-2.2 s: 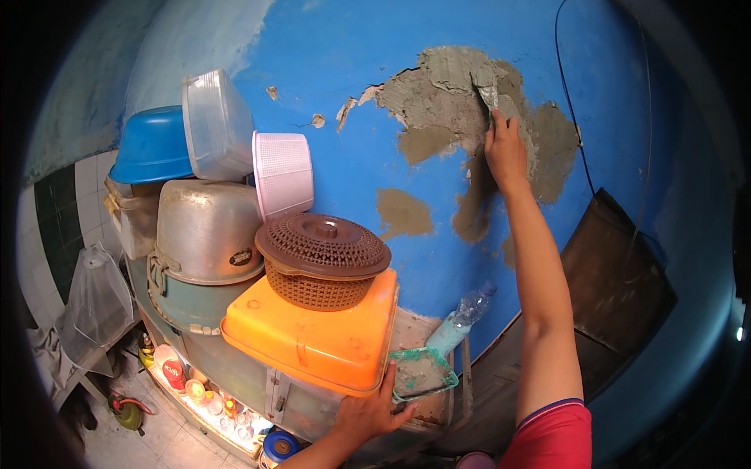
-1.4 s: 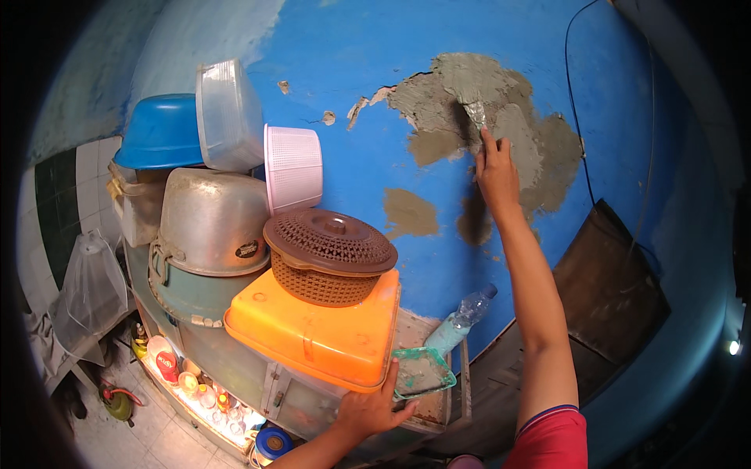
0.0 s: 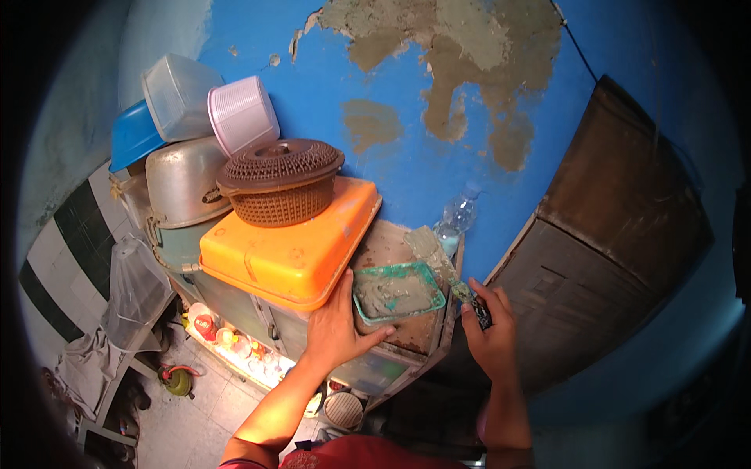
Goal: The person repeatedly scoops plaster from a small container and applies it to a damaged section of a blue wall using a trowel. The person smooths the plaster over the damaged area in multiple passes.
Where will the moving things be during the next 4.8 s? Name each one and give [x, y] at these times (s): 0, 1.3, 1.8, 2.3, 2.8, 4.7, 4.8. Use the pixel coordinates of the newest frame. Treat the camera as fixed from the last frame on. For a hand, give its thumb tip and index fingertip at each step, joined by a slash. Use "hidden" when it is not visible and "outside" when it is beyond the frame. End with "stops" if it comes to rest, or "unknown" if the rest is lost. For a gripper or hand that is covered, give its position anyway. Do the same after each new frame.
metal trowel with green handle: [447, 272] [443, 298] [436, 296] [433, 305] [435, 305] [414, 306] [415, 306]
right hand: [465, 308]/[471, 283] [469, 319]/[471, 300] [452, 312]/[456, 297] [442, 318]/[446, 302] [461, 311]/[456, 302] [426, 321]/[430, 314] [428, 321]/[433, 313]

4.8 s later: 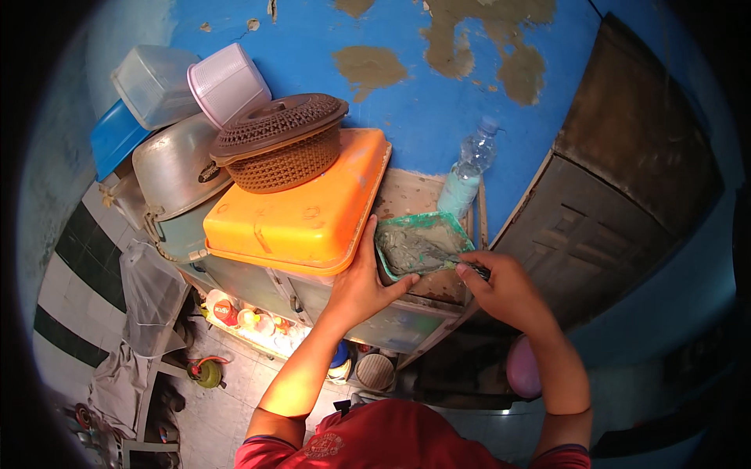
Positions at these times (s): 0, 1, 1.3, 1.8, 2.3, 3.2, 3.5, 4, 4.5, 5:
metal trowel with green handle: [444, 256] [473, 66] outside outside outside outside outside outside outside outside
left hand: [414, 282]/[366, 217] [426, 285]/[375, 224] [429, 284]/[380, 224] [434, 286]/[385, 230] [433, 287]/[387, 232] [436, 287]/[390, 233] [433, 283]/[389, 229] [430, 280]/[393, 232] stops
right hand: [460, 270]/[462, 261] [507, 98]/[508, 94] outside outside outside outside outside outside outside outside

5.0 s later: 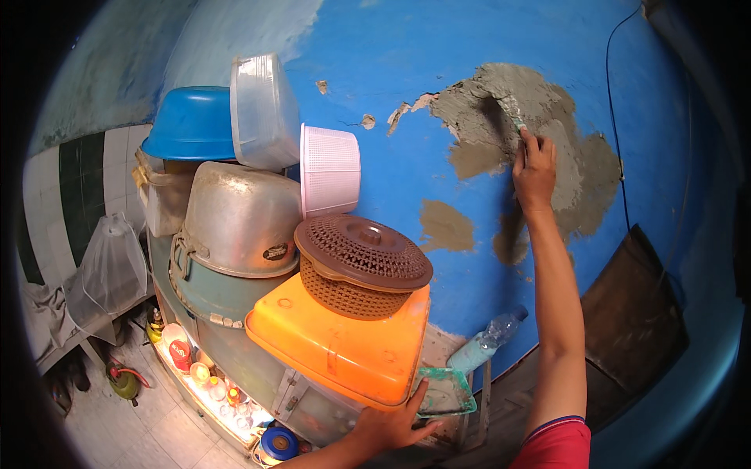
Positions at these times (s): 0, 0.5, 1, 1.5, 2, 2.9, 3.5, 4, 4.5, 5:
metal trowel with green handle: [514, 114] [492, 129] [509, 121] [504, 100] [516, 101] [491, 104] [489, 99] [493, 98] [464, 108] [473, 101]
right hand: [521, 145]/[521, 129] [498, 157]/[498, 141] [516, 151]/[517, 136] [506, 130]/[507, 113] [517, 124]/[524, 102] [496, 149]/[493, 115] [475, 132]/[489, 108] [473, 124]/[492, 106] [454, 146]/[466, 120] [467, 145]/[478, 113]

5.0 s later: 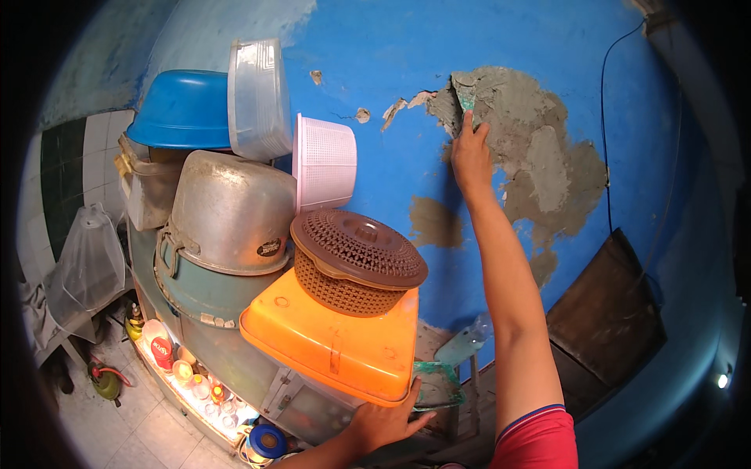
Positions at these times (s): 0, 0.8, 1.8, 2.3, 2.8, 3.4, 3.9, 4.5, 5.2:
metal trowel with green handle: [467, 101] [471, 121] [481, 367] [446, 403] [430, 393] [449, 391] [507, 292] [472, 129] [485, 132]
left hand: [432, 413]/[414, 379] [435, 415]/[419, 379] [423, 413]/[397, 356] [416, 412]/[394, 355] [414, 411]/[392, 354] [415, 412]/[393, 352] [420, 412]/[392, 357] [432, 412]/[403, 362] unknown
right hand: [458, 143]/[471, 113] [482, 162]/[478, 131] [502, 388]/[502, 371] [467, 417]/[464, 405] [438, 416]/[440, 403] [459, 413]/[460, 401] [522, 327]/[525, 314] [482, 139]/[479, 137] [500, 139]/[497, 142]

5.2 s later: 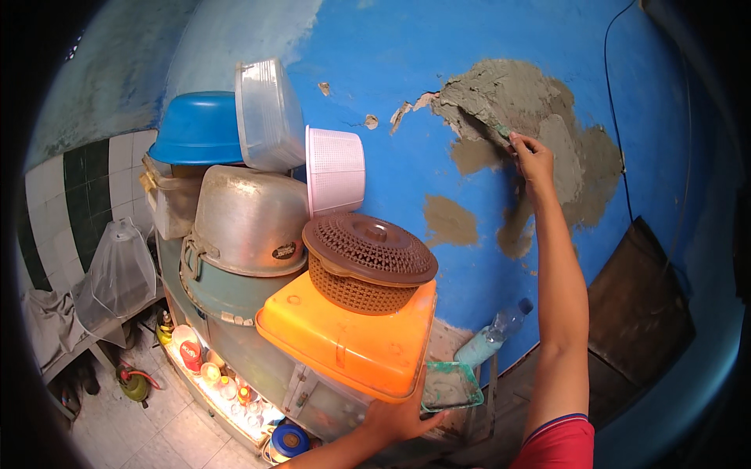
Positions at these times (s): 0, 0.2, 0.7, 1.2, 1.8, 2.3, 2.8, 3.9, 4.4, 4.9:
metal trowel with green handle: [494, 127] [486, 111] [484, 116] [483, 106] [501, 94] [521, 108] [536, 116] [553, 127] [564, 122] [568, 136]
right hand: [510, 132]/[508, 135] [498, 118]/[495, 122] [497, 122]/[495, 125] [497, 114]/[496, 118] [514, 102]/[512, 110] [535, 120]/[531, 126] [549, 129]/[544, 137] [556, 169]/[558, 141] [565, 160]/[567, 134] [565, 177]/[572, 152]

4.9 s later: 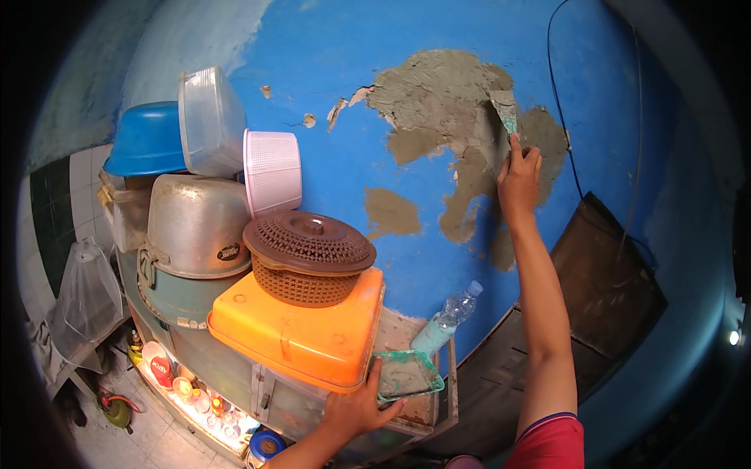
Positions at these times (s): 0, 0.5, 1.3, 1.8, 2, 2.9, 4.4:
metal trowel with green handle: [508, 120] [487, 150] [487, 174] [442, 376] [450, 366] hidden [426, 367]
left hand: [402, 401]/[374, 361] [402, 401]/[374, 360] [403, 398]/[372, 352] [396, 402]/[363, 346] stops
right hand: [507, 160]/[512, 135] [486, 186]/[490, 162] [490, 210]/[493, 186] [472, 386]/[467, 369] [477, 379]/[472, 370] [428, 350]/[427, 352] [440, 374]/[443, 360]

